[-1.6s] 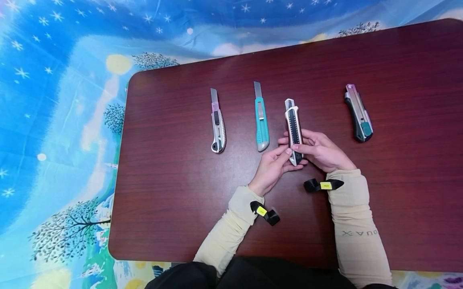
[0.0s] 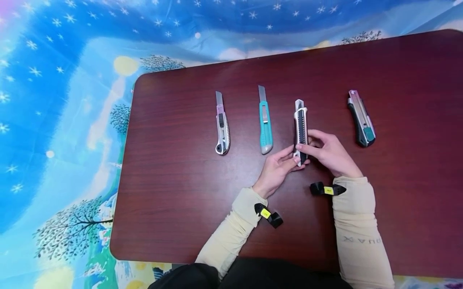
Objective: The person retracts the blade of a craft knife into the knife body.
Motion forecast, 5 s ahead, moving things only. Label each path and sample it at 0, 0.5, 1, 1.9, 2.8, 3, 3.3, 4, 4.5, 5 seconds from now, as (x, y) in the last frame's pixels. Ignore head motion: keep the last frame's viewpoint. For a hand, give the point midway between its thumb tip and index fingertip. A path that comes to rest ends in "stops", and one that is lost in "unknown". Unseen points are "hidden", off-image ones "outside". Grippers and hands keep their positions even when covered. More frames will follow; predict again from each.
white and black craft knife: (301, 132) (300, 132) (300, 134) (318, 126) (321, 124) (319, 124) (313, 123) stops
left hand: (303, 151) (302, 152) (304, 153) (292, 147) (271, 140) (270, 139) (270, 140) (270, 140) (270, 140) (264, 138)
right hand: (300, 141) (302, 147) (302, 149) (319, 137) (324, 131) (322, 131) (317, 131) (319, 128) (325, 122) (329, 110)

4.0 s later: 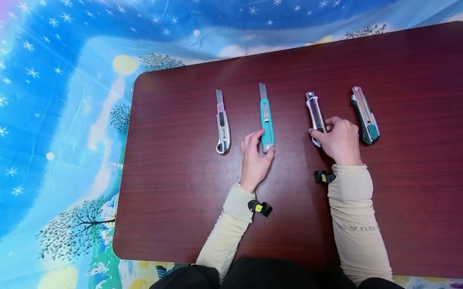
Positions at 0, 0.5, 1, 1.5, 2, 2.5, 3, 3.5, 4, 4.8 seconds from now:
teal craft knife: (266, 122) (266, 122) (266, 122) (266, 123) (265, 123) (266, 120) (268, 126) (273, 134) (275, 136) (278, 138)
left hand: (272, 139) (271, 139) (266, 138) (264, 140) (267, 141) (272, 139) (277, 146) (284, 157) (287, 160) (288, 164)
right hand: (321, 126) (327, 120) (332, 109) (279, 128) (277, 130) (281, 128) (284, 125) (277, 127) (275, 129) (274, 130)

